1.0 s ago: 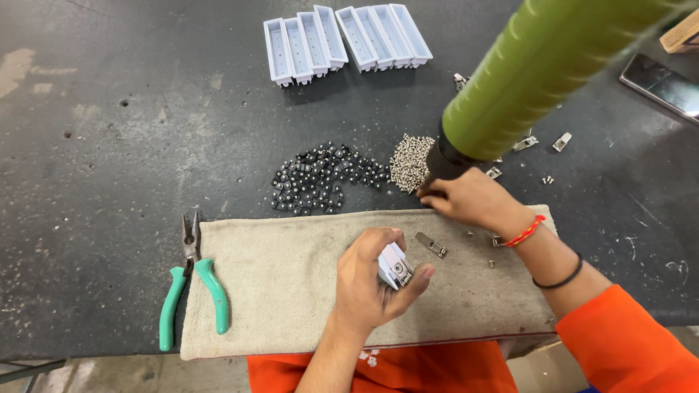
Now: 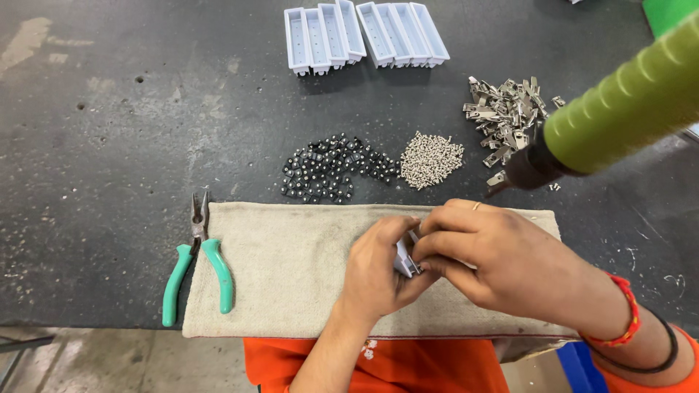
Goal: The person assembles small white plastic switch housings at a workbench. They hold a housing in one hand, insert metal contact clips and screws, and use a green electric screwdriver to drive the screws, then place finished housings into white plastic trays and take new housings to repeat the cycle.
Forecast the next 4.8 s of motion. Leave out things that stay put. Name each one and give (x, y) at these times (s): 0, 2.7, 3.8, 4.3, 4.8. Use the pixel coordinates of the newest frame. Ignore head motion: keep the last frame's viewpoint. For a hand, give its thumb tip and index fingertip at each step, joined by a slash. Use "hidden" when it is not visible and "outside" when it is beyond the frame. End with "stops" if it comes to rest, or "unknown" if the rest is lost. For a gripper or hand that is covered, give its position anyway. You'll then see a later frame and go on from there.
green electric screwdriver: (612, 109) (612, 109) (598, 233) (587, 226) (580, 228)
right hand: (436, 270)/(423, 254) (408, 279)/(418, 264) (633, 228)/(651, 193) (616, 230)/(632, 191) (619, 233)/(629, 194)

